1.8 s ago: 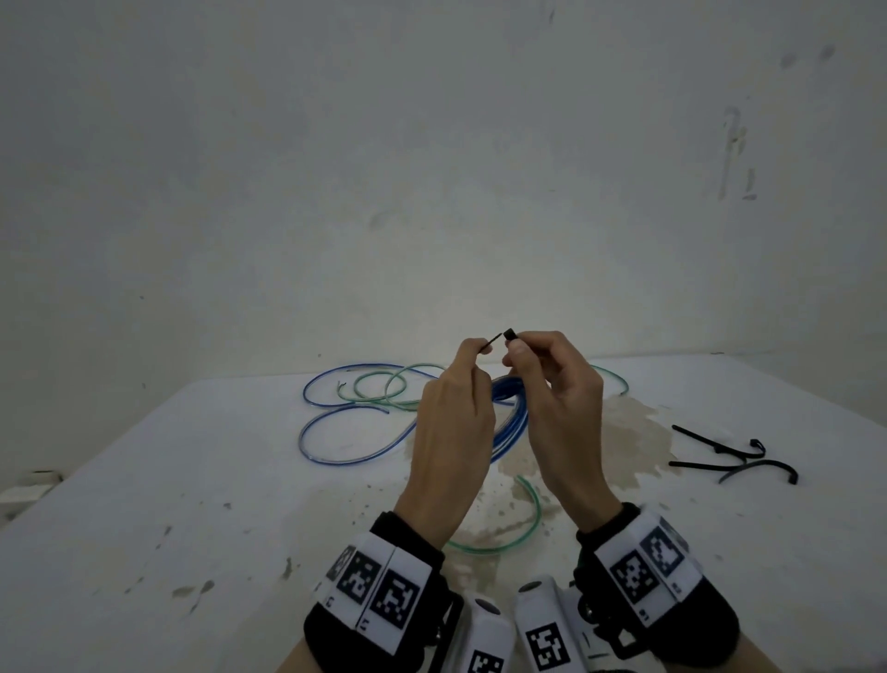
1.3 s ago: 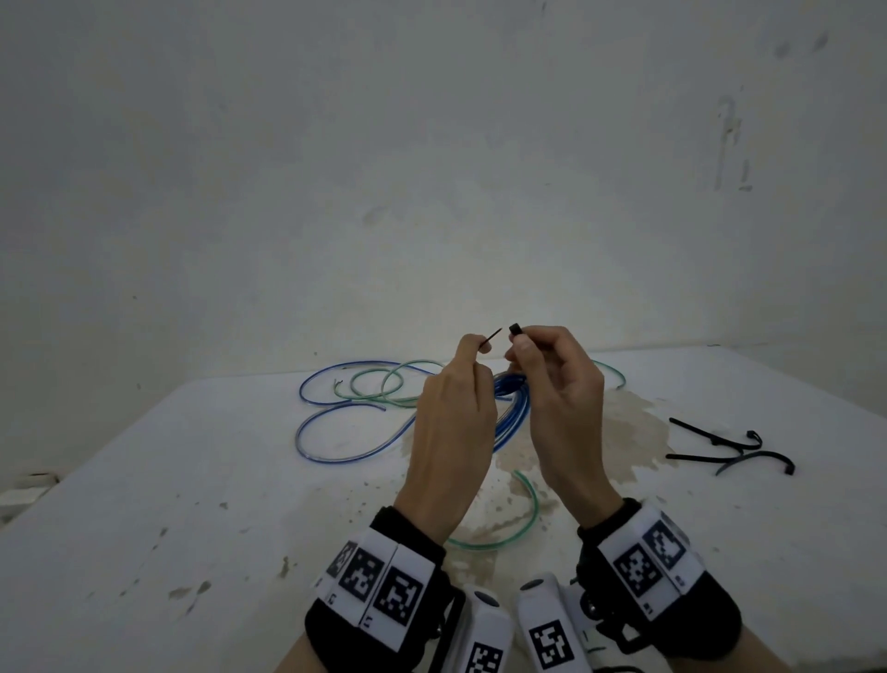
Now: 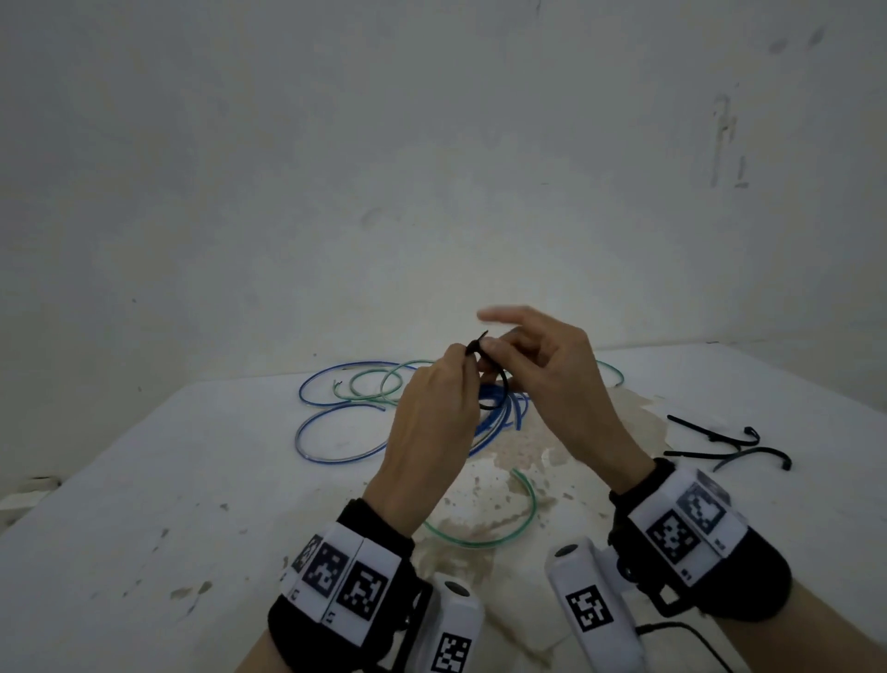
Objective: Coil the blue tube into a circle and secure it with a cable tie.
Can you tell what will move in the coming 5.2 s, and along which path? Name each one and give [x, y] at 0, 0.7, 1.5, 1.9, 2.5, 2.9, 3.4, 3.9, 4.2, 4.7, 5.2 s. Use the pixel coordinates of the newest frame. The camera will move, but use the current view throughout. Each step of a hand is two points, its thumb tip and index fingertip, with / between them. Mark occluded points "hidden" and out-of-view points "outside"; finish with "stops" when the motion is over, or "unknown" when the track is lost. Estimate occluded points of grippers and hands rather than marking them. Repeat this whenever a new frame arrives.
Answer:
coiled blue tube: [492, 416] [469, 400] [432, 366] [436, 366] [428, 379] [437, 386] [426, 410] [428, 440] [443, 422] [446, 430] [445, 433]
black cable tie: [484, 355] [514, 330] [480, 365] [473, 360] [469, 359] [465, 371] [447, 363] [452, 385] [466, 375] [465, 388] [459, 381]
left hand: [470, 353]/[476, 376] [429, 327]/[455, 381] [469, 361]/[435, 403] [461, 354]/[431, 397] [462, 354]/[446, 353] [469, 374]/[480, 358] [430, 361]/[442, 354] [442, 370]/[448, 384] [452, 364]/[436, 378] [446, 368]/[449, 409] [443, 378]/[443, 407]
right hand: [488, 337]/[473, 326] [551, 289]/[544, 298] [502, 366]/[498, 371] [489, 353]/[487, 370] [484, 352]/[494, 377] [481, 366]/[479, 389] [481, 351]/[495, 374] [478, 383]/[476, 390] [478, 355]/[480, 372] [472, 366]/[477, 382] [465, 356]/[475, 375]

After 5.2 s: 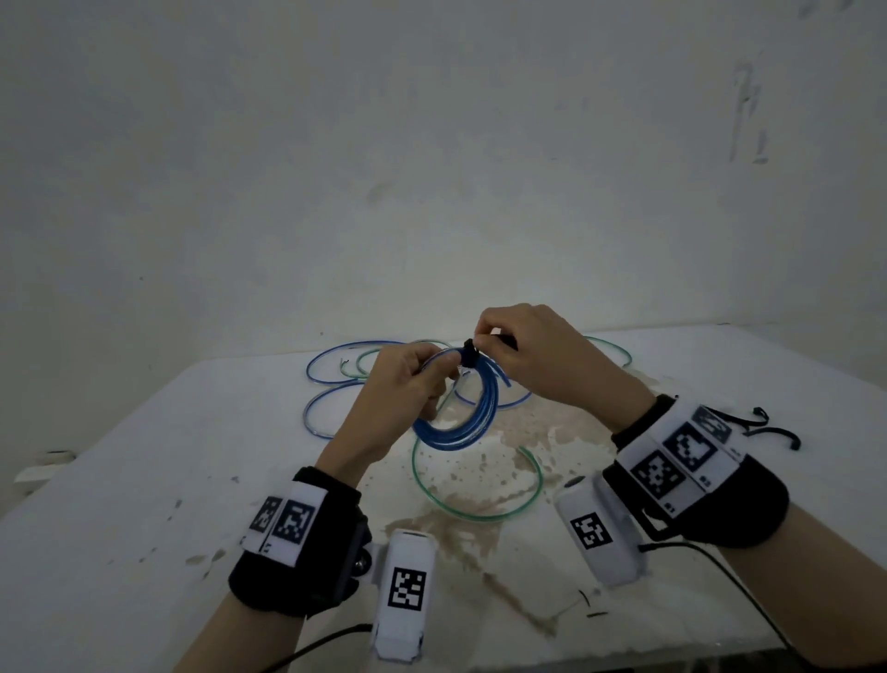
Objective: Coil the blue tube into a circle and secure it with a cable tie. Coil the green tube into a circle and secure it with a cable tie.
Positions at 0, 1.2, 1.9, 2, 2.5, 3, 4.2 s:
coiled blue tube: [456, 404] [469, 384] [675, 364] [680, 364] [671, 376] stops
black cable tie: [471, 351] [465, 319] [699, 328] [706, 327] [716, 340] [713, 354] [713, 354]
green tube: [416, 472] [416, 472] [416, 472] [416, 472] [416, 472] [416, 472] [493, 269]
left hand: [452, 353]/[452, 383] [440, 340]/[463, 357] [424, 479]/[408, 459] [406, 515]/[393, 474] [393, 559]/[390, 469] [425, 608]/[395, 518] [475, 290]/[480, 318]
right hand: [475, 332]/[484, 350] [498, 371]/[486, 383] [678, 359]/[689, 364] [677, 369]/[690, 371] [680, 393]/[684, 372] [468, 458]/[493, 466] [515, 236]/[503, 220]

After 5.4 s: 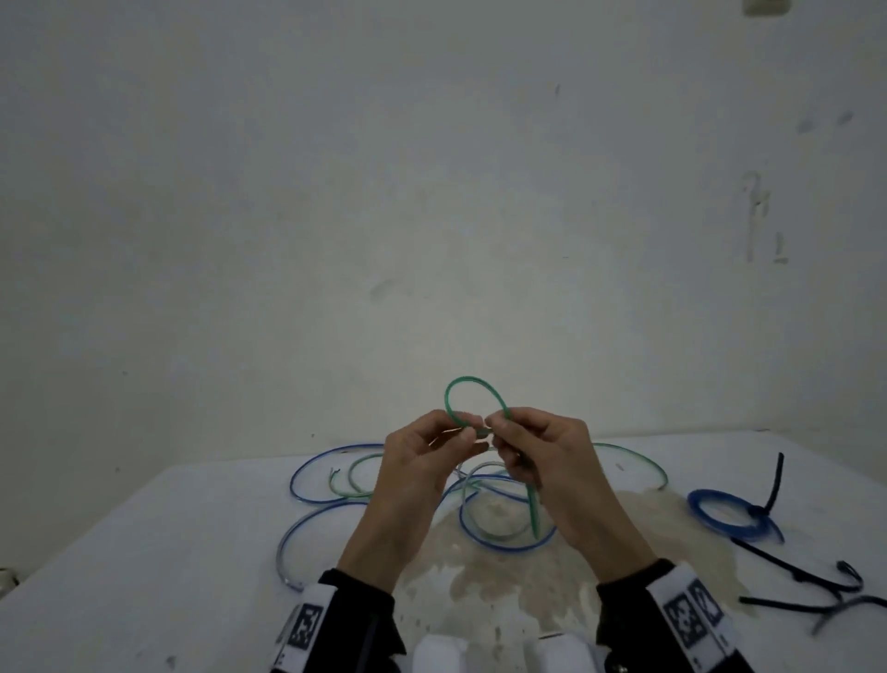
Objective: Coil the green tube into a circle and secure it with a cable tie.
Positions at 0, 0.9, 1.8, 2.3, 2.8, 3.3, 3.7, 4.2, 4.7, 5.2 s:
green tube: [481, 416] [465, 428] [493, 459] [492, 467] [446, 420] [483, 452] [484, 481] [483, 483] [470, 450] [471, 491]
left hand: [475, 431]/[481, 426] [432, 410]/[454, 423] [470, 428]/[479, 455] [475, 425]/[481, 466] [396, 391]/[405, 411] [454, 441]/[469, 431] [467, 431]/[475, 465] [465, 447]/[478, 467] [442, 419]/[456, 437] [454, 428]/[461, 461]
right hand: [493, 422]/[484, 431] [477, 415]/[479, 418] [498, 434]/[484, 443] [490, 426]/[485, 446] [500, 388]/[504, 397] [491, 440]/[482, 466] [478, 444]/[482, 437] [490, 444]/[483, 447] [482, 416]/[477, 439] [457, 441]/[457, 455]

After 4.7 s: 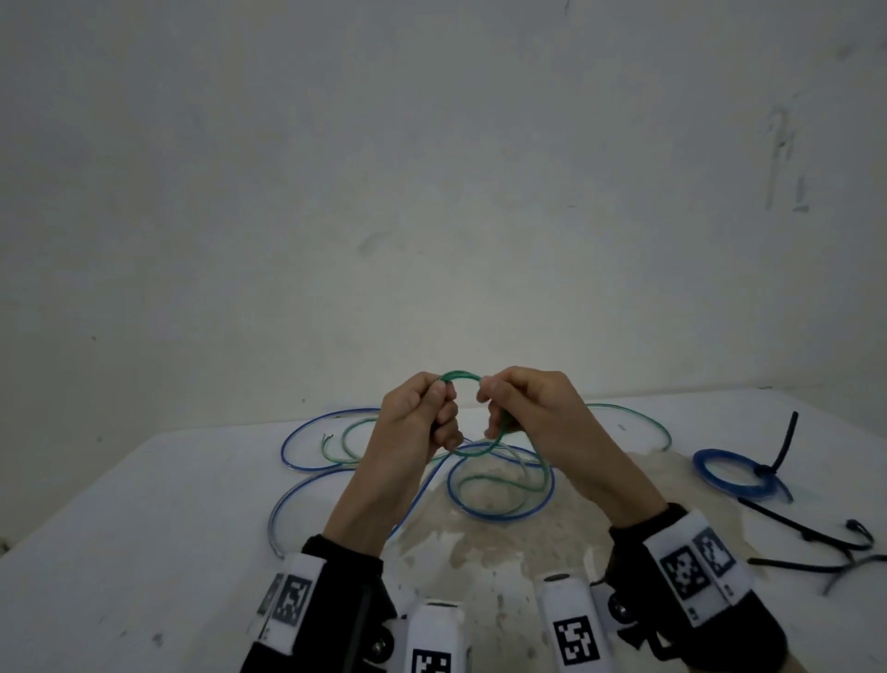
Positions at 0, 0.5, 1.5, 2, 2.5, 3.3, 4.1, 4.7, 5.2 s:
green tube: [468, 413] [469, 457] [463, 402] [432, 380] [479, 442] [469, 440] [471, 464] [461, 395] [476, 427]
left hand: [440, 383]/[456, 403] [453, 392]/[462, 428] [421, 352]/[452, 394] [376, 344]/[399, 376] [460, 379]/[463, 428] [454, 365]/[470, 427] [464, 405]/[473, 456] [423, 340]/[425, 392] [443, 357]/[436, 408]
right hand: [484, 379]/[479, 404] [456, 407]/[456, 421] [493, 373]/[490, 398] [469, 374]/[448, 393] [481, 397]/[480, 426] [476, 397]/[476, 423] [471, 426]/[475, 453] [477, 367]/[478, 394] [474, 387]/[469, 404]

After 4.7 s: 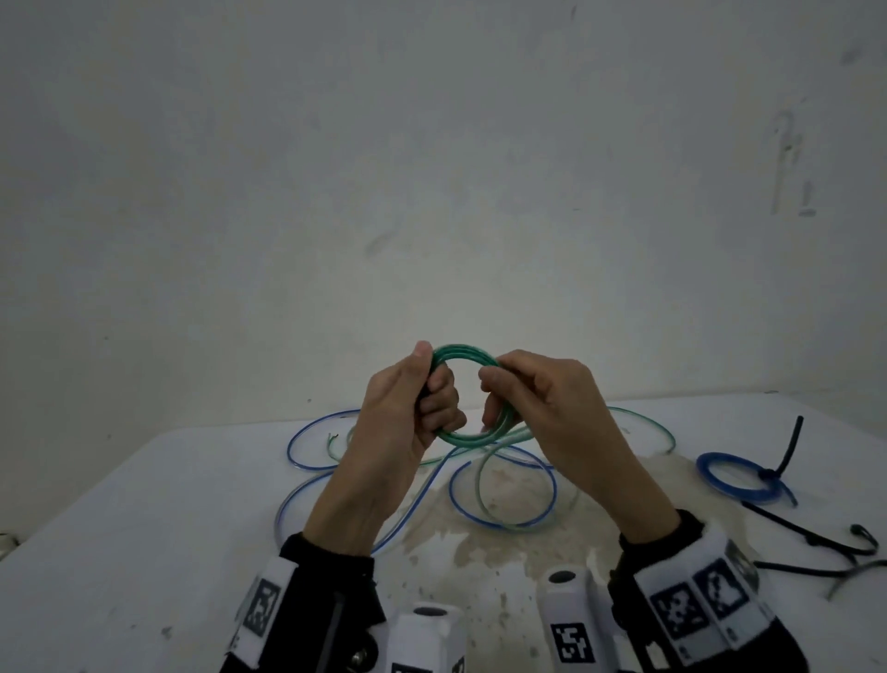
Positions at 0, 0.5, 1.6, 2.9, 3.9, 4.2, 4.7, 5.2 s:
green tube: [467, 395] [481, 427] [465, 394] [425, 372] [449, 362] [478, 417] [475, 442] [468, 403]
left hand: [430, 341]/[431, 392] [449, 358]/[443, 408] [425, 336]/[425, 393] [362, 339]/[388, 374] [400, 359]/[416, 366] [437, 364]/[462, 412] [468, 385]/[472, 433] [434, 347]/[432, 393]
right hand: [482, 368]/[484, 395] [480, 388]/[475, 404] [498, 365]/[487, 396] [458, 377]/[441, 400] [500, 359]/[482, 392] [510, 373]/[518, 414] [486, 393]/[498, 438] [481, 381]/[476, 418]

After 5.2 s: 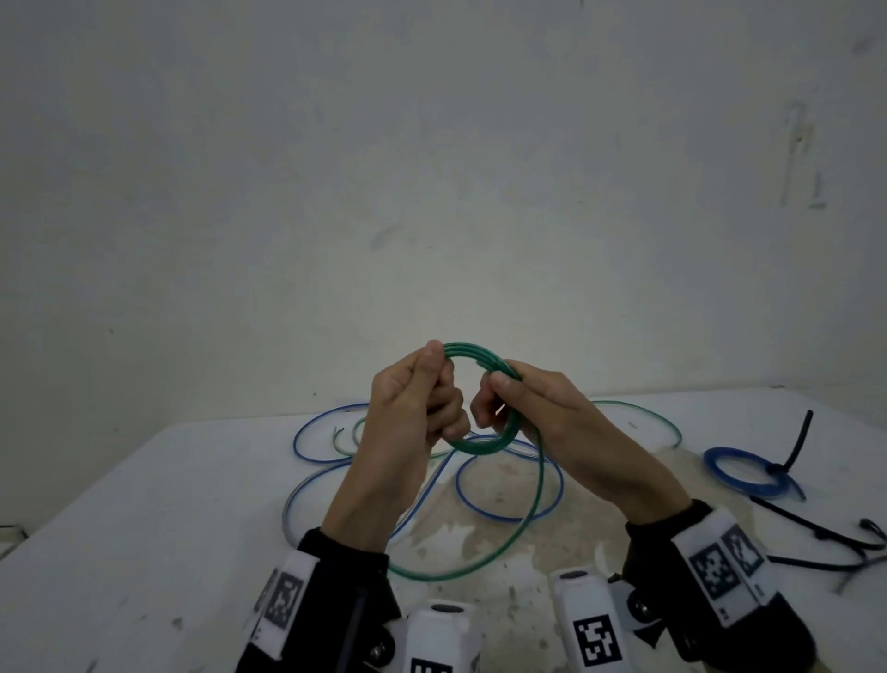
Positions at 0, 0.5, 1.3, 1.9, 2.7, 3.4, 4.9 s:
green tube: [477, 398] [489, 472] [474, 460] [458, 398] [478, 430] [452, 378] [473, 413]
left hand: [443, 342]/[441, 388] [494, 398]/[484, 454] [468, 382]/[472, 439] [430, 339]/[418, 388] [455, 364]/[448, 416] [400, 328]/[418, 372] [420, 345]/[471, 396]
right hand: [490, 376]/[485, 414] [481, 426]/[493, 460] [475, 410]/[485, 444] [500, 364]/[467, 400] [492, 376]/[497, 430] [492, 361]/[472, 379] [513, 377]/[495, 401]

